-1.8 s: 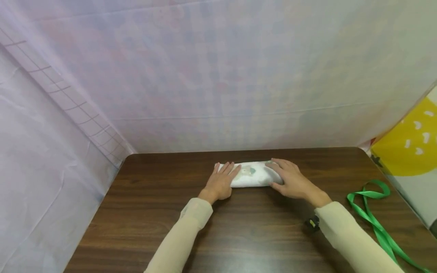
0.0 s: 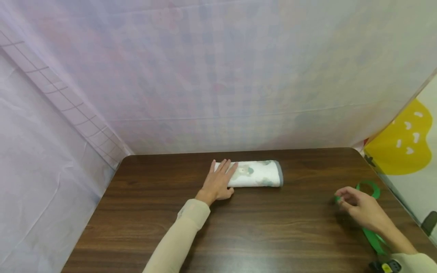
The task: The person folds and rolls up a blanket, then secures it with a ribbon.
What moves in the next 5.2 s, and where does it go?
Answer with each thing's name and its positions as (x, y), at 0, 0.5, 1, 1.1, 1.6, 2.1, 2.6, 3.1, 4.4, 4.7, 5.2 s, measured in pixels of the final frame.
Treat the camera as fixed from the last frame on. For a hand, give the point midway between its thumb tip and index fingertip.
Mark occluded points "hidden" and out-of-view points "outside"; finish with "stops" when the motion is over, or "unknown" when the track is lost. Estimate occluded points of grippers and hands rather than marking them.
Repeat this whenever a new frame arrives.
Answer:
green satin ribbon: (369, 234) (335, 230) (296, 212) (291, 215) (264, 198) (254, 195) (253, 195) (250, 201) (248, 207) stops
left hand: (241, 173) (244, 174) (260, 187) (264, 190) (262, 193) (241, 192) (215, 192) (193, 196) (176, 196) stops
right hand: (338, 198) (311, 195) (279, 192) (274, 192) (275, 190) (295, 185) (317, 185) (326, 191) (329, 201) stops

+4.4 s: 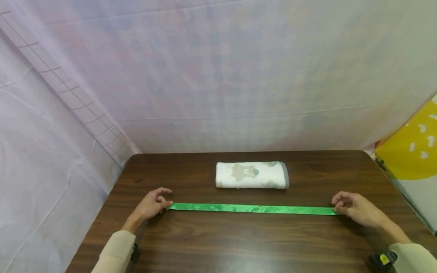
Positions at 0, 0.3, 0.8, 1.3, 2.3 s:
left hand: (180, 196) (180, 196) (179, 194) (208, 180) unknown
right hand: (336, 205) (336, 205) (335, 205) (306, 189) unknown

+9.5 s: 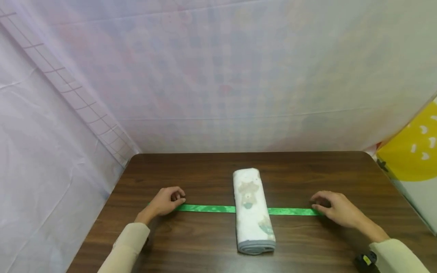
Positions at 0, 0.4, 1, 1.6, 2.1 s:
right hand: (315, 203) (318, 206) (317, 200) (315, 186) unknown

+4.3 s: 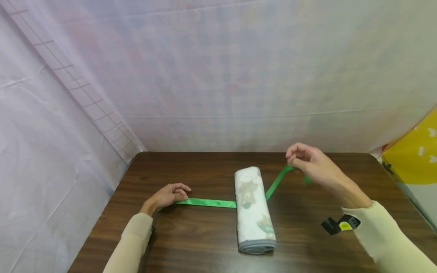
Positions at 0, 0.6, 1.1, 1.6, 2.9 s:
green satin ribbon: (231, 204) (231, 204) (210, 203) (253, 200) hidden
right hand: (290, 158) (261, 166) (226, 200) (222, 218) unknown

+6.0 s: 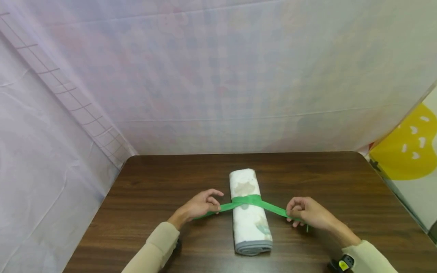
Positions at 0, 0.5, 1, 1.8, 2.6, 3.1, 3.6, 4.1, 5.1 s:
right hand: (291, 210) (289, 212) (264, 195) (253, 198) (255, 199) (254, 201) (254, 200) (256, 196) (255, 192)

